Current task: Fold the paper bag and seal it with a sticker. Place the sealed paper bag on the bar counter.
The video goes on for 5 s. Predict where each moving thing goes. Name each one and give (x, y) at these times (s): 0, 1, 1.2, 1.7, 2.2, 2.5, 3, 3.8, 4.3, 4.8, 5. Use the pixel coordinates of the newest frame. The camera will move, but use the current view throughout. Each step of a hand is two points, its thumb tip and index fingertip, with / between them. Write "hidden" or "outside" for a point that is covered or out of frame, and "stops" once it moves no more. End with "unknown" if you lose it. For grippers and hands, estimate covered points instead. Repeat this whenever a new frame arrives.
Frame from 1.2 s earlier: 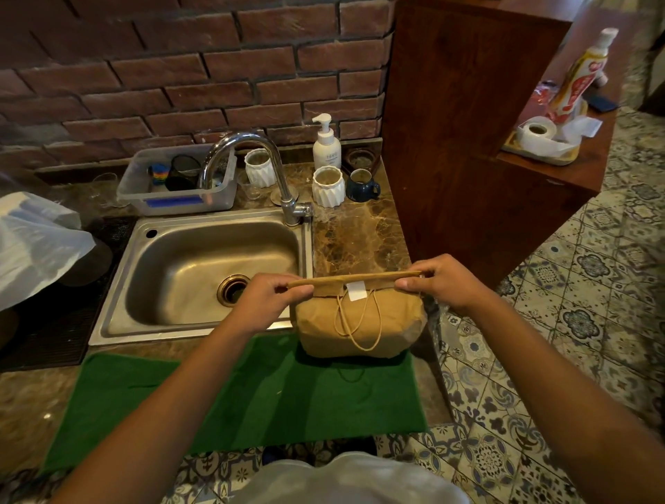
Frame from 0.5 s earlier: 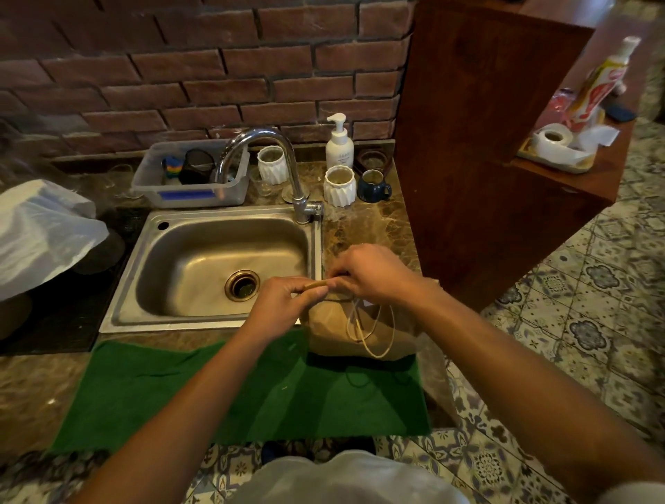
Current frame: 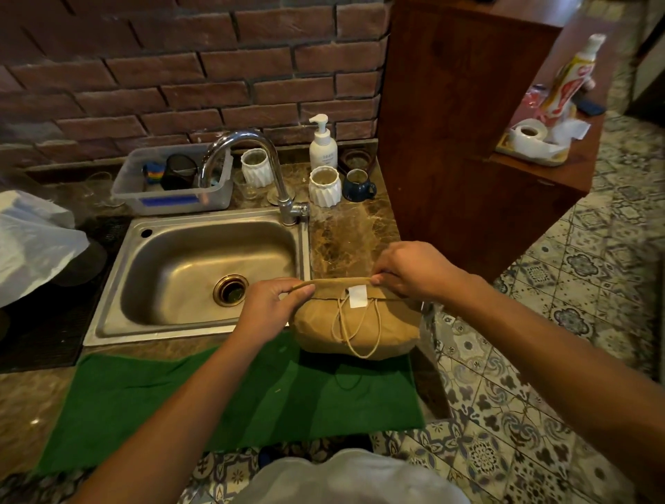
brown paper bag with white sticker: (357, 318) (356, 311) (356, 311) (360, 301) (404, 307) (467, 388) outside hidden hidden hidden hidden
left hand: (310, 288)/(313, 283) (295, 289)/(301, 284) (296, 289)/(300, 283) (298, 257)/(303, 253) (354, 244)/(361, 241) (432, 285)/(438, 282) outside unknown
right hand: (369, 276)/(370, 274) (411, 271)/(409, 272) (408, 275)/(402, 276) (420, 263)/(416, 257) (487, 298)/(479, 297) (597, 432)/(590, 419) unknown

